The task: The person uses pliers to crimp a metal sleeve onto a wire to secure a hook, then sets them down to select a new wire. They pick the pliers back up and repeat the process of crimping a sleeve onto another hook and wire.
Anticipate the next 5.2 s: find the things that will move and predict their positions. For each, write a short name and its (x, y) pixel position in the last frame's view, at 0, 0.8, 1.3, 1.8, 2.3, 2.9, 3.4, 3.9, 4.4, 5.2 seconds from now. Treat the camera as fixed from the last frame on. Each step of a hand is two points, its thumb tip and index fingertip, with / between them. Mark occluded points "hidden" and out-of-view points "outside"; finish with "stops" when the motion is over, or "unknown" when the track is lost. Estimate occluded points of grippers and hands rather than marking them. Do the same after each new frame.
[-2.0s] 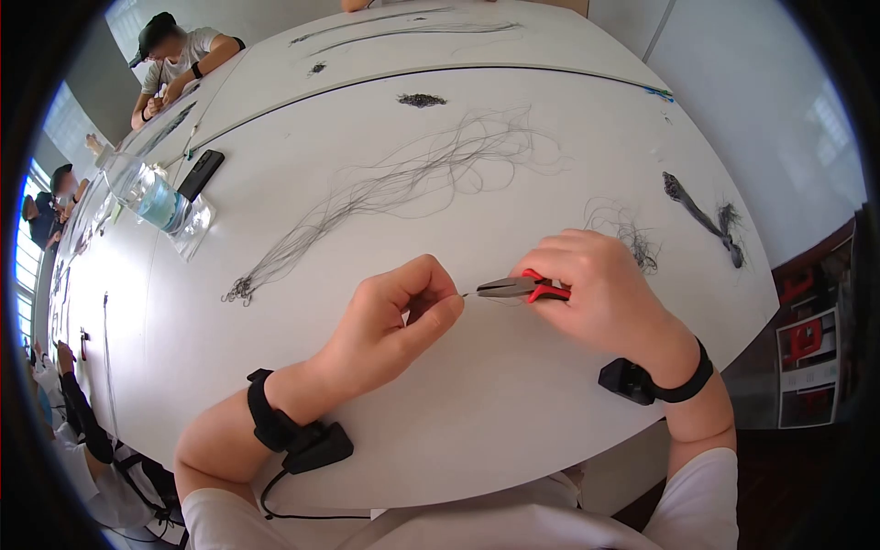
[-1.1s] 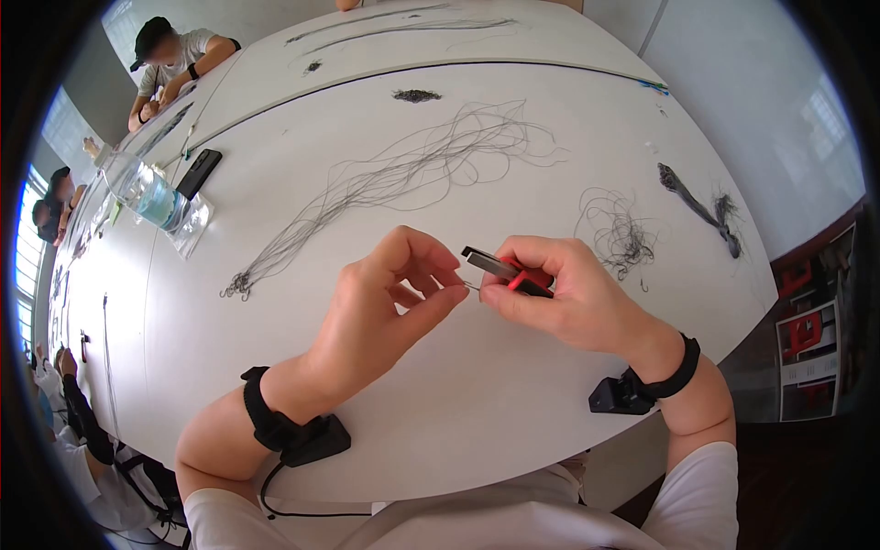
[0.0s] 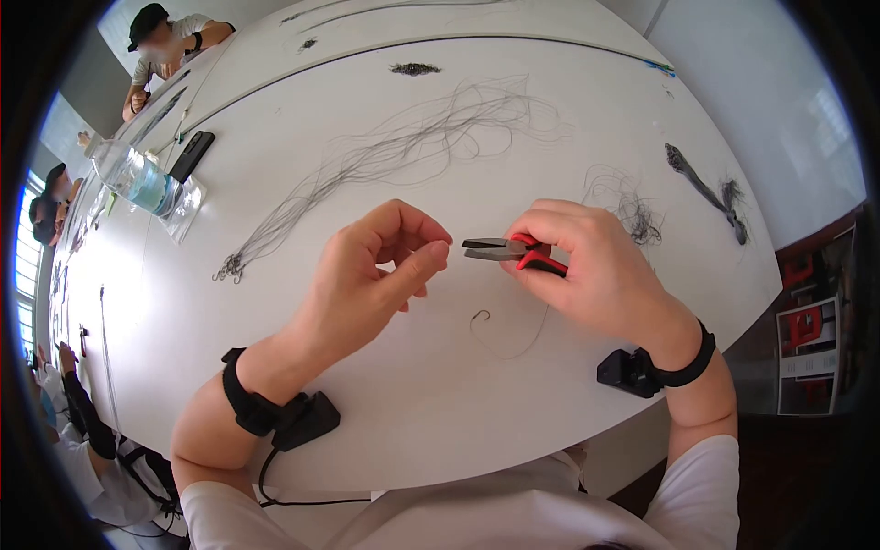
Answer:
red-handled pliers: (520, 250) (494, 282) (501, 265) (523, 238) (519, 245) (519, 248) (518, 245) (522, 242) (522, 246) (531, 244)
fishing hook with wire leader: (481, 315) (477, 296) (474, 283) (463, 247) (461, 236) (461, 237) (462, 234) (457, 234) (463, 242) (473, 243)
left hand: (440, 246)/(435, 244) (460, 305)/(451, 300) (456, 287)/(458, 285) (447, 252)/(449, 262) (441, 242)/(444, 256) (444, 247)/(444, 256) (446, 247)/(446, 248) (444, 246)/(447, 252) (451, 252)/(450, 261) (458, 259)/(453, 273)
right hand: (517, 267)/(517, 250) (499, 301)/(504, 290) (494, 285)/(495, 274) (518, 257)/(525, 240) (527, 253)/(537, 237) (525, 259)/(536, 243) (526, 257)/(538, 243) (528, 255)/(538, 239) (534, 252)/(538, 237) (542, 248)/(551, 240)

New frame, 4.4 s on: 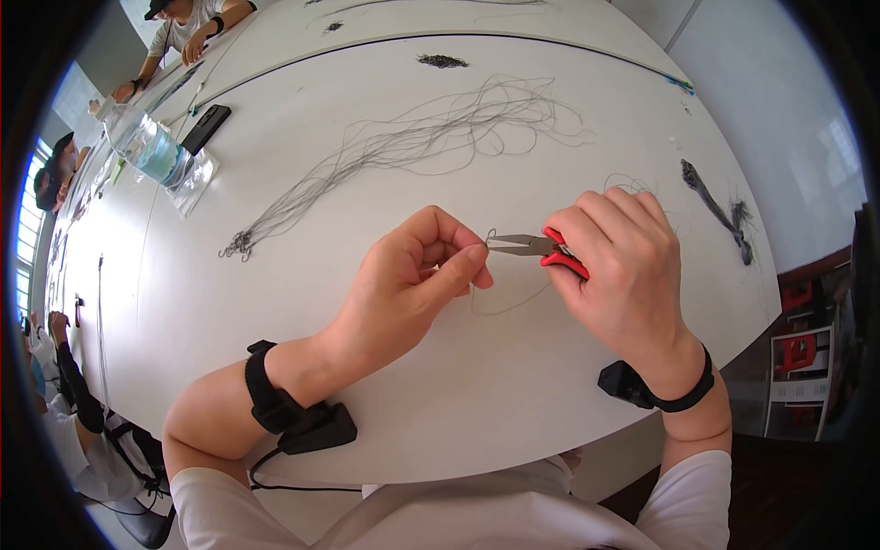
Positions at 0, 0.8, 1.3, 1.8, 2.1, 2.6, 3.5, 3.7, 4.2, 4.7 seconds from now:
red-handled pliers: (546, 246) (554, 245) (544, 251) (543, 260) (539, 258) (543, 252) (553, 232) (518, 267) (526, 257) (528, 252)
fishing hook with wire leader: (490, 236) (499, 239) (494, 243) (490, 252) (487, 249) (492, 242) (471, 250) (498, 265) (490, 286) (493, 292)
left hand: (479, 246)/(475, 255) (485, 253)/(477, 267) (428, 192)/(458, 225) (470, 263)/(463, 295) (466, 264)/(460, 297) (475, 249)/(487, 282) (435, 203)/(450, 280) (465, 243)/(461, 319) (473, 252)/(467, 315) (484, 271)/(467, 330)
right hand: (556, 253)/(564, 238) (564, 250)/(575, 243) (554, 259)/(565, 247) (551, 269)/(560, 252) (550, 265)/(557, 254) (553, 259)/(560, 246) (547, 252)/(557, 234) (498, 287)/(480, 257) (504, 293)/(494, 282) (502, 301)/(499, 278)

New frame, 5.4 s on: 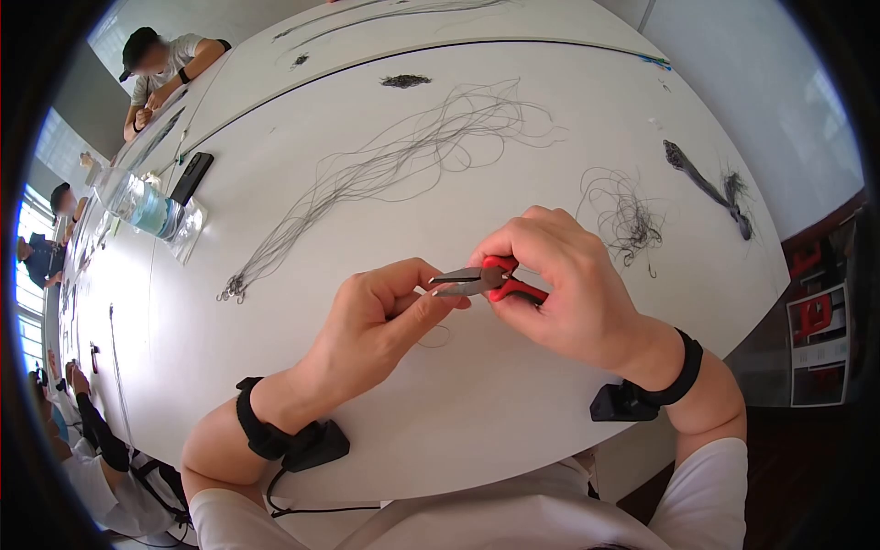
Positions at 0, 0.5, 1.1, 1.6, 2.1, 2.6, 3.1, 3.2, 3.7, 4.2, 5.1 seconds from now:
red-handled pliers: (492, 279) (508, 255) (503, 265) (510, 259) (509, 257) (507, 263) (506, 263) (506, 263) (524, 234) (504, 264) (500, 280)
fishing hook with wire leader: (437, 291) (470, 286) (468, 286) (449, 261) (440, 255) (443, 257) (443, 260) (443, 260) (465, 229) (446, 266) (443, 278)
left hand: (447, 289)/(452, 308) (447, 293)/(445, 299) (448, 294)/(441, 296) (432, 282)/(418, 289) (432, 266)/(422, 280) (433, 270)/(424, 283) (435, 278)/(423, 288) (436, 280)/(424, 289) (452, 300)/(438, 341) (340, 203)/(399, 211) (432, 303)/(392, 332)
right hand: (493, 291)/(490, 271) (489, 278)/(495, 261) (486, 287)/(490, 262) (519, 272)/(517, 248) (517, 264)/(520, 249) (515, 268)/(522, 255) (518, 265)/(524, 258) (518, 262)/(527, 258) (531, 244)/(547, 234) (520, 271)/(526, 259) (513, 286)/(521, 277)

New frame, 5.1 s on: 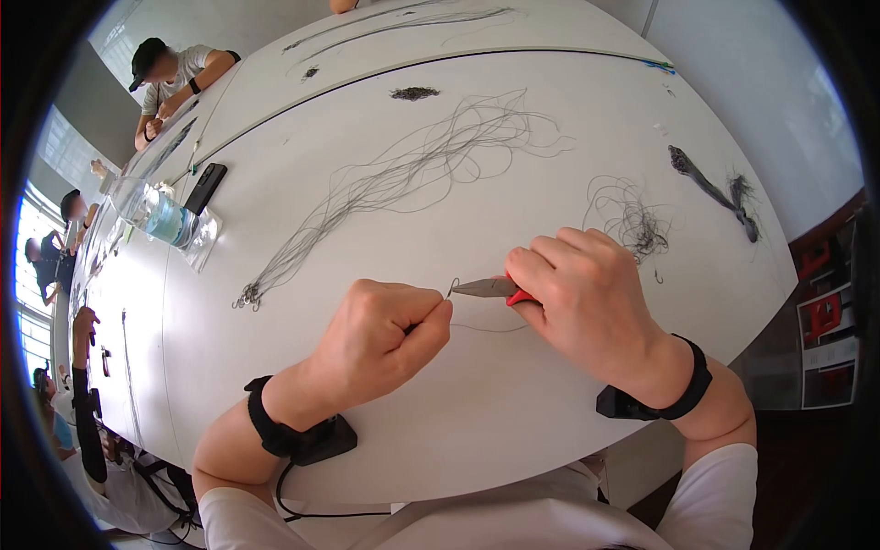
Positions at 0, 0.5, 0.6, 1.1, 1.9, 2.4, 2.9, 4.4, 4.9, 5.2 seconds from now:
red-handled pliers: (509, 287) (521, 268) (521, 270) (520, 275) (506, 276) (506, 278) (526, 255) (519, 269) (520, 279) (519, 279)
fishing hook with wire leader: (454, 286) (466, 264) (467, 264) (465, 270) (474, 294) (475, 296) (490, 273) (468, 283) (470, 291) (470, 291)
left hand: (443, 310)/(405, 338) (445, 271)/(441, 285) (439, 277)/(439, 277) (444, 282)/(441, 283) (457, 299)/(452, 300) (457, 298)/(450, 296) (423, 253)/(420, 282) (441, 290)/(431, 283) (447, 296)/(437, 289) (446, 296)/(436, 289)
right hand: (521, 293)/(529, 285) (532, 272)/(546, 267) (531, 273)/(544, 268) (527, 280)/(541, 272) (487, 299)/(489, 292) (490, 299)/(491, 295) (503, 282)/(507, 279) (508, 285)/(521, 266) (519, 288)/(525, 273) (522, 287)/(526, 273)

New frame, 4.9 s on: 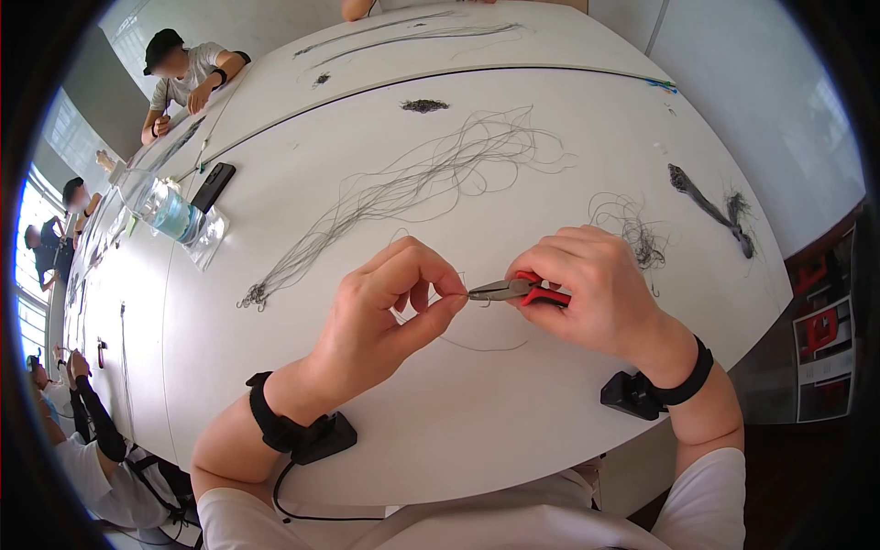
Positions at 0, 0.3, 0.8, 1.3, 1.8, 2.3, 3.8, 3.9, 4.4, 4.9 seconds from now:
red-handled pliers: (524, 289) (524, 289) (524, 291) (523, 291) (523, 273) (523, 271) (510, 286) stops
left hand: (455, 302)/(446, 295) (454, 302)/(445, 295) (454, 304)/(445, 297) (454, 303)/(443, 299) (462, 308)/(455, 308) (451, 293)/(445, 276) (458, 319)/(453, 305) (453, 309)/(454, 298) (446, 301)/(462, 286) (453, 308)/(455, 286)
right hand: (523, 298)/(530, 283) (525, 296)/(531, 283) (525, 300)/(531, 284) (527, 297)/(532, 285) (501, 292)/(515, 302) (496, 300)/(503, 308) (478, 306)/(473, 311) (480, 301)/(478, 310) (479, 307)/(484, 298) (486, 306)/(490, 300)

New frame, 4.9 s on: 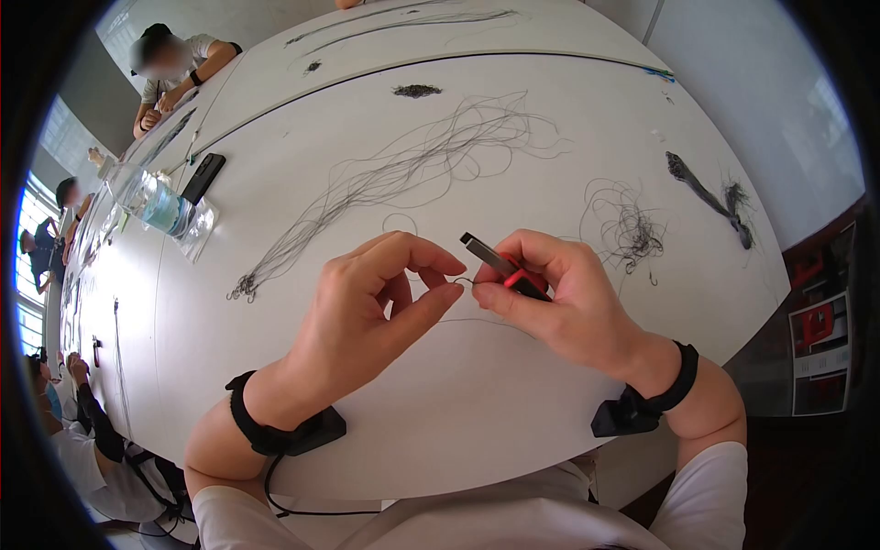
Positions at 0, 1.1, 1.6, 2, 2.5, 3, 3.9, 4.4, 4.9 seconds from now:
red-handled pliers: (510, 271) (513, 268) (516, 273) (518, 264) (519, 265) (514, 276) (506, 279) (508, 283) (502, 290)
fishing hook with wire leader: (465, 280) (446, 269) (449, 277) (450, 267) (453, 264) (448, 282) (467, 296) stops
left hand: (446, 296)/(448, 273) (435, 282)/(420, 288) (440, 292)/(425, 296) (436, 282)/(422, 282) (441, 275)/(429, 285) (438, 297)/(419, 301) (444, 307)/(433, 307) (450, 307)/(427, 307) (445, 304)/(414, 305)
right hand: (480, 294)/(485, 287) (523, 266)/(527, 255) (536, 254)/(536, 259) (528, 259)/(531, 252) (524, 269)/(530, 253) (522, 273)/(530, 266) (478, 303)/(477, 295) (484, 302)/(487, 289) (486, 308)/(487, 291)

